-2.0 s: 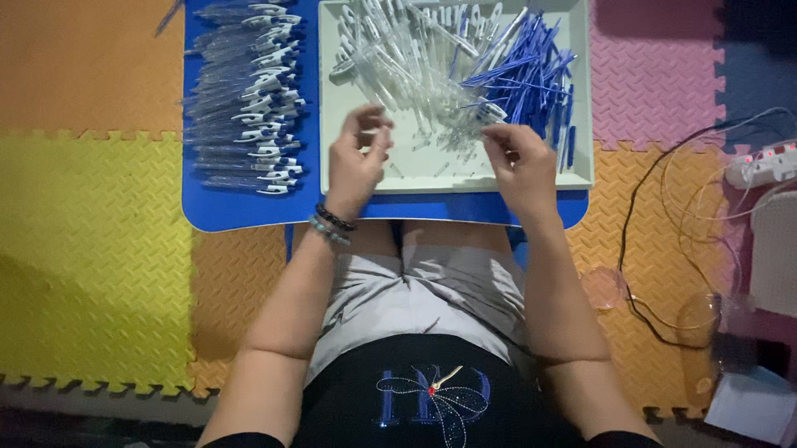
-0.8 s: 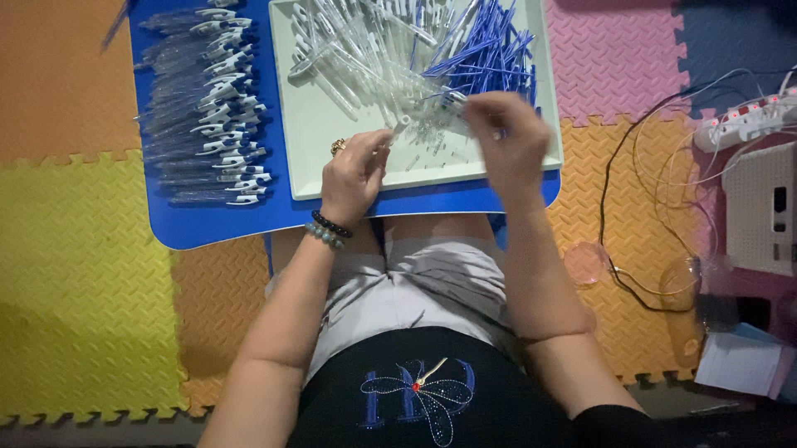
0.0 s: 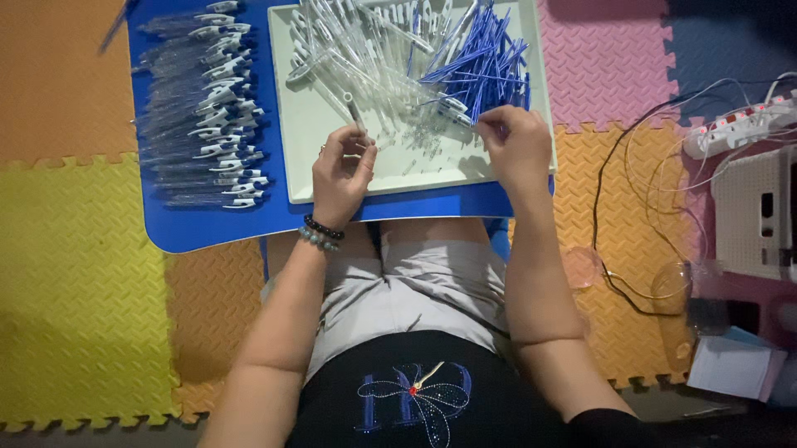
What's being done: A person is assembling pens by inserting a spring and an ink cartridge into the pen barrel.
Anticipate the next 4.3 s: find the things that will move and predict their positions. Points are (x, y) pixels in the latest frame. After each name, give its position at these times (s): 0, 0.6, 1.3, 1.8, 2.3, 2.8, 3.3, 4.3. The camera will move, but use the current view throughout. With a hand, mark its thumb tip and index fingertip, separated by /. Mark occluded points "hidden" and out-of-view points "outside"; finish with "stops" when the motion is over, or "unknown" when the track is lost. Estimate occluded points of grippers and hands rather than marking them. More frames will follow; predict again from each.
clear pen barrel with white clip: (357, 119) (354, 109) (380, 139) (389, 144) (390, 143) (387, 135) (382, 128) (395, 148)
thin blue ink cartridge: hidden (450, 85) (460, 111) (436, 103) (407, 124) hidden hidden hidden
thick blue pen insert: (532, 133) (532, 133) (532, 133) (532, 133) (532, 133) (532, 133) (527, 124) (444, 105)
left hand: (370, 146)/(361, 132) (371, 148)/(362, 133) (383, 154)/(381, 137) (387, 158)/(386, 144) (384, 160)/(387, 148) (385, 157)/(385, 141) (381, 154)/(381, 137) (388, 166)/(391, 152)
right hand: (480, 126)/(482, 119) (443, 108)/(436, 96) (437, 126)/(454, 109) (423, 116)/(428, 105) (426, 113)/(432, 77) (542, 127)/(543, 120) (533, 137)/(535, 118) (446, 105)/(466, 85)

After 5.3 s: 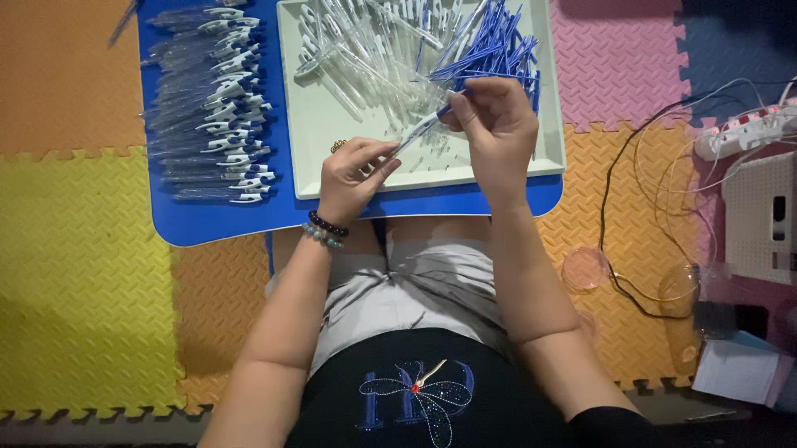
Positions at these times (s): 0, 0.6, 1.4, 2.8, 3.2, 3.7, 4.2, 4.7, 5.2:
clear pen barrel with white clip: (406, 141) (408, 141) (407, 140) (407, 137) (407, 139) (206, 26) (211, 30) hidden hidden
thick blue pen insert: (451, 106) (451, 105) (437, 118) hidden hidden hidden hidden hidden hidden
left hand: (398, 162)/(397, 145) (396, 162)/(397, 147) (397, 157)/(396, 144) (394, 153)/(395, 144) (391, 153)/(397, 140) (185, 43)/(202, 30) (181, 55)/(196, 29) (321, 41)/(319, 38) (357, 62)/(339, 50)
right hand: (453, 97)/(467, 87) (456, 100)/(464, 91) (443, 110)/(442, 107) (448, 116)/(443, 119) (448, 124)/(443, 116) (498, 116)/(490, 105) (493, 136)/(492, 133) (468, 160)/(464, 163) (475, 148)/(469, 142)

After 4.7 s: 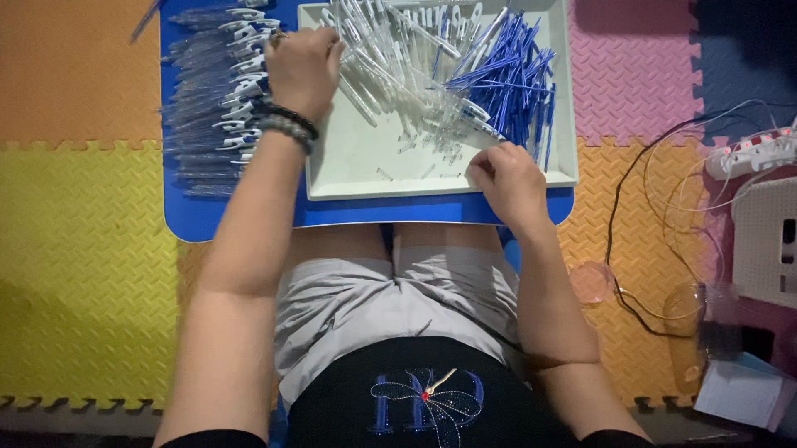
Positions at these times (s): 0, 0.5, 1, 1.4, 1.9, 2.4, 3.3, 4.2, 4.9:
clear pen barrel with white clip: hidden (354, 63) (426, 148) (425, 155) (386, 129) (369, 126) (385, 120) (399, 131) (402, 138)
small metal spring: hidden hidden (462, 133) (443, 141) hidden hidden hidden hidden hidden
thin blue ink cartridge: hidden hidden hidden hidden hidden hidden (503, 114) (475, 149) (464, 143)
left hand: (339, 44)/(337, 41) (374, 66)/(357, 54) (428, 156)/(430, 134) (429, 159)/(436, 141) (389, 139)/(382, 114) (371, 131)/(362, 105) (389, 130)/(390, 114) (403, 141)/(400, 123) (401, 140)/(409, 124)
right hand: (480, 169)/(475, 171) (488, 157)/(482, 151) (468, 135)/(477, 129) (452, 145)/(459, 139) (551, 124)/(554, 119) (533, 126)/(543, 110) (494, 117)/(505, 109) (475, 165)/(480, 138) (499, 148)/(501, 147)

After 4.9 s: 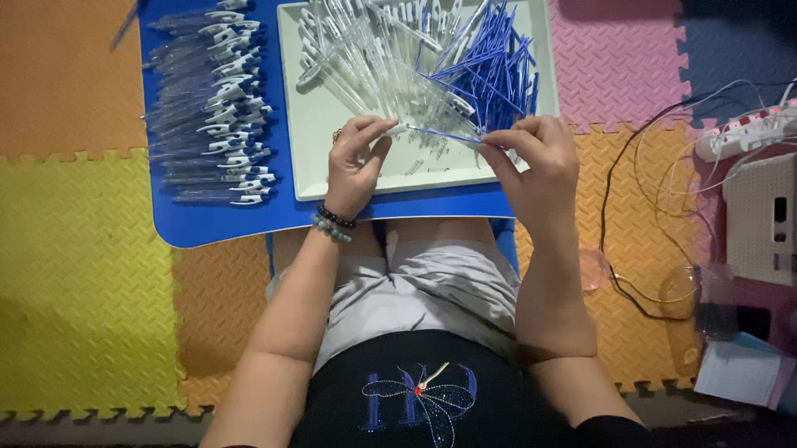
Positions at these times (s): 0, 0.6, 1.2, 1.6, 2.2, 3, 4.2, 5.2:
clear pen barrel with white clip: (387, 133) (404, 137) (392, 130) (386, 127) (388, 127) (406, 138) stops
thick blue pen insert: hidden hidden hidden hidden (498, 120) (435, 93) (427, 90) (428, 93)
left hand: (386, 136)/(394, 119) (400, 143)/(412, 130) (392, 139)/(397, 118) (388, 134)/(389, 112) (388, 137)/(389, 114) (408, 158)/(406, 133) stops
right hand: (484, 138)/(485, 137) (485, 126)/(491, 121) (452, 122)/(453, 116) (526, 122)/(530, 118) (499, 123)/(506, 114) (435, 95)/(451, 70) (426, 97)/(433, 72) (429, 94)/(433, 80)

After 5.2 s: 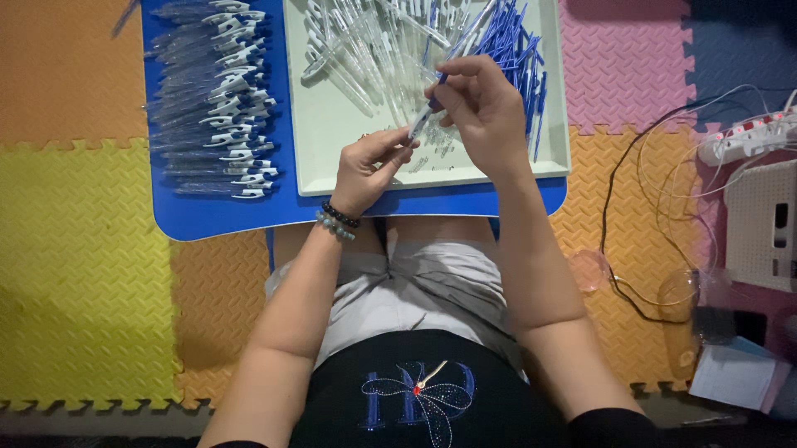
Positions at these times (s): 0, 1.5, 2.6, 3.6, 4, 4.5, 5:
clear pen barrel with white clip: (412, 132) (413, 132) (416, 129) (205, 51) hidden hidden hidden
thick blue pen insert: (437, 90) (431, 113) hidden hidden hidden hidden hidden
left hand: (411, 153)/(413, 130) (409, 150)/(413, 129) (409, 146)/(413, 131) (208, 59)/(207, 42) (236, 41)/(233, 20) (333, 69)/(326, 46) (367, 96)/(370, 85)
right hand: (438, 90)/(442, 76) (431, 102)/(434, 112) (438, 101)/(439, 108) (506, 123)/(501, 120) (504, 129)/(501, 126) (450, 144)/(447, 144) (465, 128)/(461, 112)

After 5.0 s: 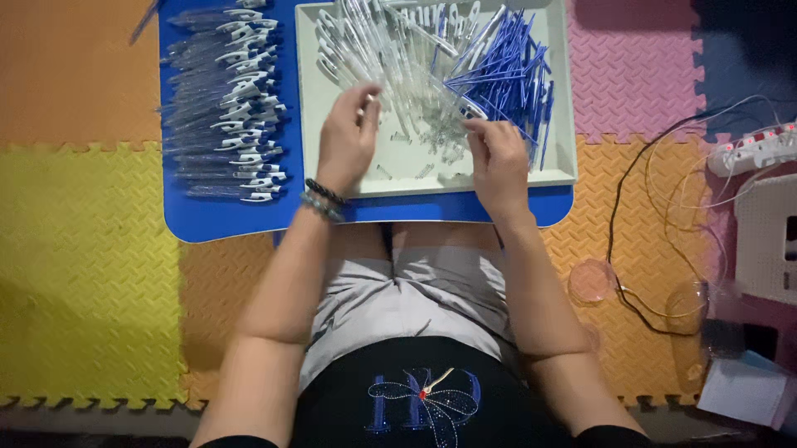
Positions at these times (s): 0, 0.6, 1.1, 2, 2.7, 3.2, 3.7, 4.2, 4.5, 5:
clear pen barrel with white clip: hidden hidden (330, 29) (405, 135) (390, 123) (373, 117) (395, 115) (411, 133) stops
small metal spring: hidden (454, 135) (471, 138) (429, 119) hidden hidden hidden hidden hidden hidden
thin blue ink cartridge: hidden hidden hidden hidden hidden (507, 118) (483, 132) (479, 112) (466, 117) (439, 123)
left hand: (375, 103)/(378, 92) (335, 52)/(333, 33) (335, 24)/(324, 20) (408, 143)/(411, 122) (396, 136)/(395, 109) (378, 128)/(372, 99) (391, 132)/(390, 115) (388, 158)/(407, 134) (387, 161)/(408, 135) (402, 151)/(410, 132)
right hand: (472, 136)/(468, 120) (460, 139)/(466, 133) (472, 142)/(481, 138) (435, 120)/(444, 114) (480, 105)/(479, 101) (515, 126)/(518, 122) (487, 137)/(485, 142) (507, 103)/(525, 91) (494, 106)/(510, 91) (452, 113)/(447, 105)

